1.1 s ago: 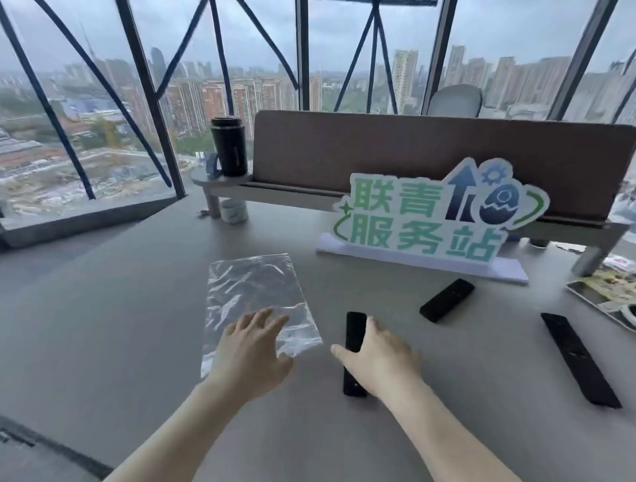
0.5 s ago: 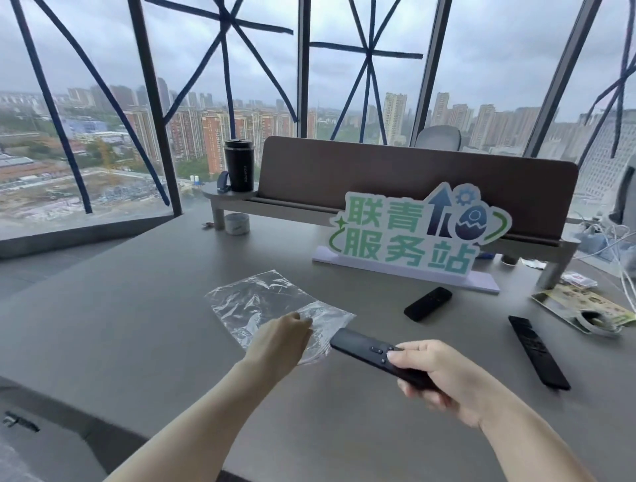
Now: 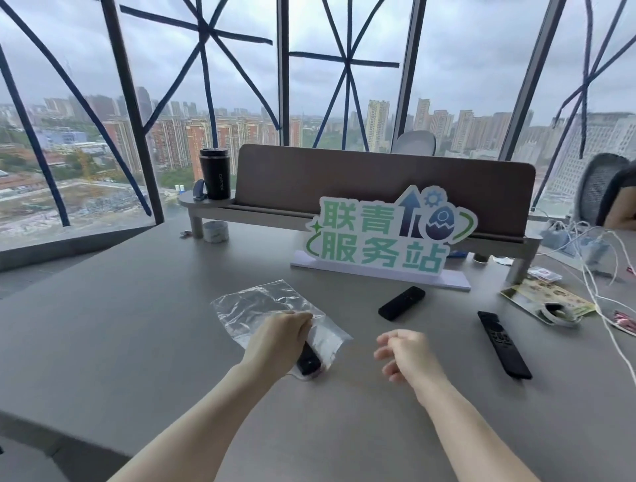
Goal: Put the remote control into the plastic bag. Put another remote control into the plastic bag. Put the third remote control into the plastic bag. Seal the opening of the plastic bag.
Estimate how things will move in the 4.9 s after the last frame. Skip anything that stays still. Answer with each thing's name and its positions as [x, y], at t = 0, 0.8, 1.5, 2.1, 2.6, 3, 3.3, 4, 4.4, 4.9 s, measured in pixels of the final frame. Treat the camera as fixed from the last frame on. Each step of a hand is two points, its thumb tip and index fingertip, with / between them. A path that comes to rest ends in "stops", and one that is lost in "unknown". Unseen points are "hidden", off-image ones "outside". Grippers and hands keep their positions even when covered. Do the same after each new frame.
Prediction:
clear plastic zip bag: [278, 323] [282, 318] [292, 328] [290, 337] [287, 342] [288, 352] [304, 328] [352, 333] [347, 323] [341, 323]
black remote control: [401, 303] [404, 311] [286, 335] [286, 335] hidden hidden hidden hidden hidden hidden
long black remote control: [504, 345] [504, 345] [502, 343] [413, 383] [305, 370] [286, 400] [274, 344] hidden hidden hidden
left hand: [307, 318]/[308, 326] [322, 298]/[323, 309] [342, 318]/[347, 323] [330, 329]/[335, 330] [316, 336]/[319, 346] [276, 401]/[276, 365] [254, 318]/[261, 325] [273, 260]/[275, 258] [317, 231]/[318, 232] [312, 229]/[312, 232]
right hand: [394, 348]/[379, 346] [420, 322]/[419, 338] [487, 350]/[502, 356] [435, 386]/[437, 410] [374, 361]/[371, 358] [358, 363]/[346, 346] [364, 305]/[344, 304] [398, 232]/[385, 236] [333, 234]/[338, 213] [323, 226]/[326, 234]

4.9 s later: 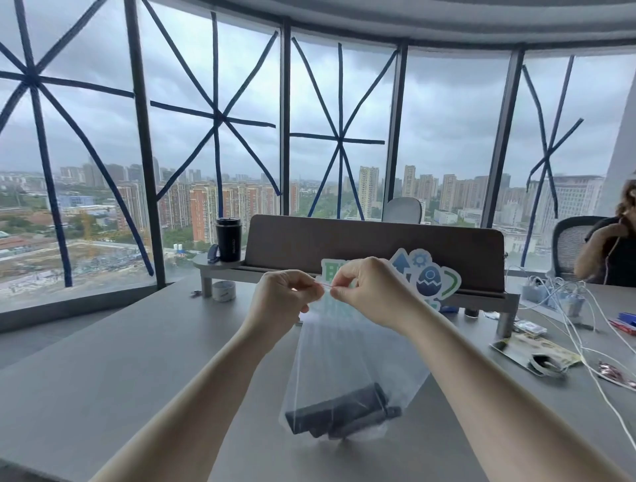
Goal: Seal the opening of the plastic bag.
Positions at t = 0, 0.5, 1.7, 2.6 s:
clear plastic zip bag: [348, 366] [343, 362] [296, 339] [268, 290]
left hand: [322, 289]/[323, 291] [323, 286]/[322, 292] [265, 268]/[268, 270] [229, 249]/[230, 246]
right hand: [331, 286]/[333, 292] [331, 280]/[333, 288] [362, 292]/[365, 298] [305, 244]/[307, 256]

